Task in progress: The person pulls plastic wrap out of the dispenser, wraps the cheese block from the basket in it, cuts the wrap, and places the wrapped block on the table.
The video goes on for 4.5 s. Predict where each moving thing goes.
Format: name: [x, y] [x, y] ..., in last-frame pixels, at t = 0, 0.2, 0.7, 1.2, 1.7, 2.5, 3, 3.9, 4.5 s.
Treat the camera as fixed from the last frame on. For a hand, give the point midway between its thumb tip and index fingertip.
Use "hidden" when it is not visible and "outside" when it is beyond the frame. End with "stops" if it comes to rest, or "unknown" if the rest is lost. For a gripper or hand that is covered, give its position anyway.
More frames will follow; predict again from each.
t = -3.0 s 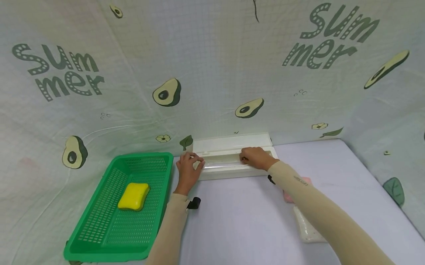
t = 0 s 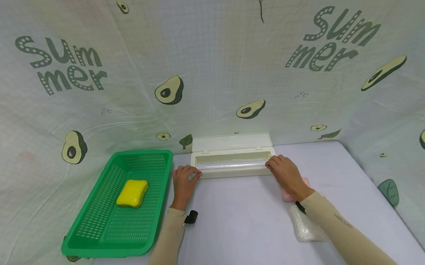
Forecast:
left hand: [201, 175] [201, 177] [200, 178] [200, 178] [199, 178] [197, 177] [196, 177] [194, 176] [192, 176]
right hand: [270, 168] [269, 167] [272, 169] [273, 170] [275, 170] [276, 167] [278, 168] [281, 167] [283, 167]

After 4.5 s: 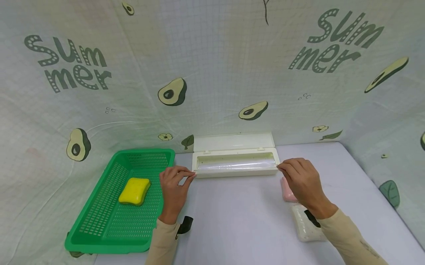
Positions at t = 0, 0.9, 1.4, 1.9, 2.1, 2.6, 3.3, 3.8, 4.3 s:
left hand: [194, 176] [192, 175] [191, 175] [190, 175] [189, 176] [188, 176] [187, 177] [185, 179] [184, 180]
right hand: [285, 168] [290, 167] [292, 167] [294, 167] [296, 167] [300, 167] [305, 167] [308, 169] [311, 172]

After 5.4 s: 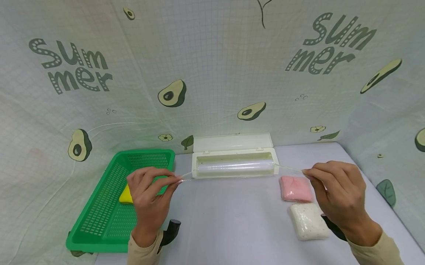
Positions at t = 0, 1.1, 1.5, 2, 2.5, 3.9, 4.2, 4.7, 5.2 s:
yellow cheese block: [127, 194] [127, 194] [127, 194] [127, 194] [127, 194] [139, 192] [140, 193] [143, 190] [151, 180]
clear plastic wrap sheet: [240, 172] [237, 197] [237, 207] [237, 210] stops
left hand: [179, 182] [179, 229] [192, 254] [198, 261] [197, 261] [138, 194] [139, 194] [141, 189] [149, 181]
right hand: [315, 172] [312, 228] [292, 250] [281, 259] [278, 260] [278, 263] stops

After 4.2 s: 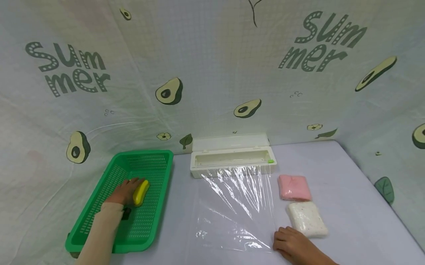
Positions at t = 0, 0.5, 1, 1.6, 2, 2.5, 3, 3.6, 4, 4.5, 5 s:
yellow cheese block: [140, 192] [143, 189] [152, 179] [199, 194] [230, 212] [241, 218] [238, 218] [236, 212] stops
clear plastic wrap sheet: [236, 208] [235, 207] [235, 208] [235, 208] [236, 207] [236, 207] [236, 206] [235, 207] [235, 205] [235, 198] [235, 197]
left hand: [139, 193] [141, 189] [149, 180] [201, 195] [234, 213] [246, 221] [243, 219] [208, 250] [206, 245] [206, 230] [209, 230]
right hand: [278, 255] [278, 255] [278, 255] [279, 256] [278, 255] [277, 256] [278, 256] [278, 252] [277, 244] [277, 222] [272, 221]

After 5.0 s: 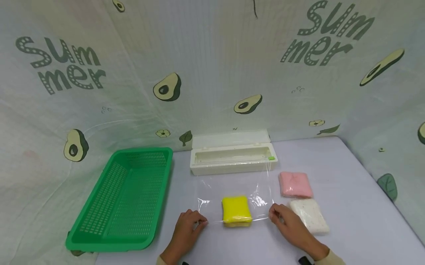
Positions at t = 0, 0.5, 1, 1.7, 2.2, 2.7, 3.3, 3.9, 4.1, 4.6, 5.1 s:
yellow cheese block: [236, 211] [236, 211] [236, 211] [234, 207] [233, 204] [234, 201] [232, 188] [232, 181] [232, 180] [234, 180] [238, 180]
clear plastic wrap sheet: [235, 195] [234, 193] [233, 194] [232, 194] [232, 191] [231, 189] [232, 183] [232, 179] [232, 179] [234, 179] [240, 180]
left hand: [209, 228] [207, 223] [204, 221] [228, 226] [233, 228] [230, 212] [230, 189] [230, 178] [230, 179] [230, 177] [242, 170]
right hand: [273, 219] [271, 217] [271, 216] [246, 227] [242, 220] [243, 209] [240, 192] [240, 181] [240, 180] [242, 178] [273, 159]

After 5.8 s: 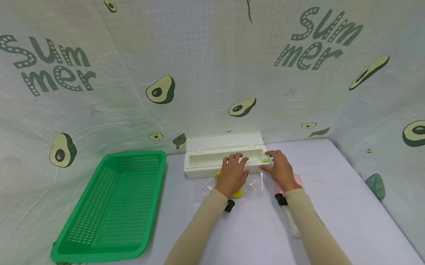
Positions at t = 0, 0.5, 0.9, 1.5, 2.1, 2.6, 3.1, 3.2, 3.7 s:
left hand: [251, 166] [263, 161] [268, 160] [267, 159] [261, 161] [259, 161] stops

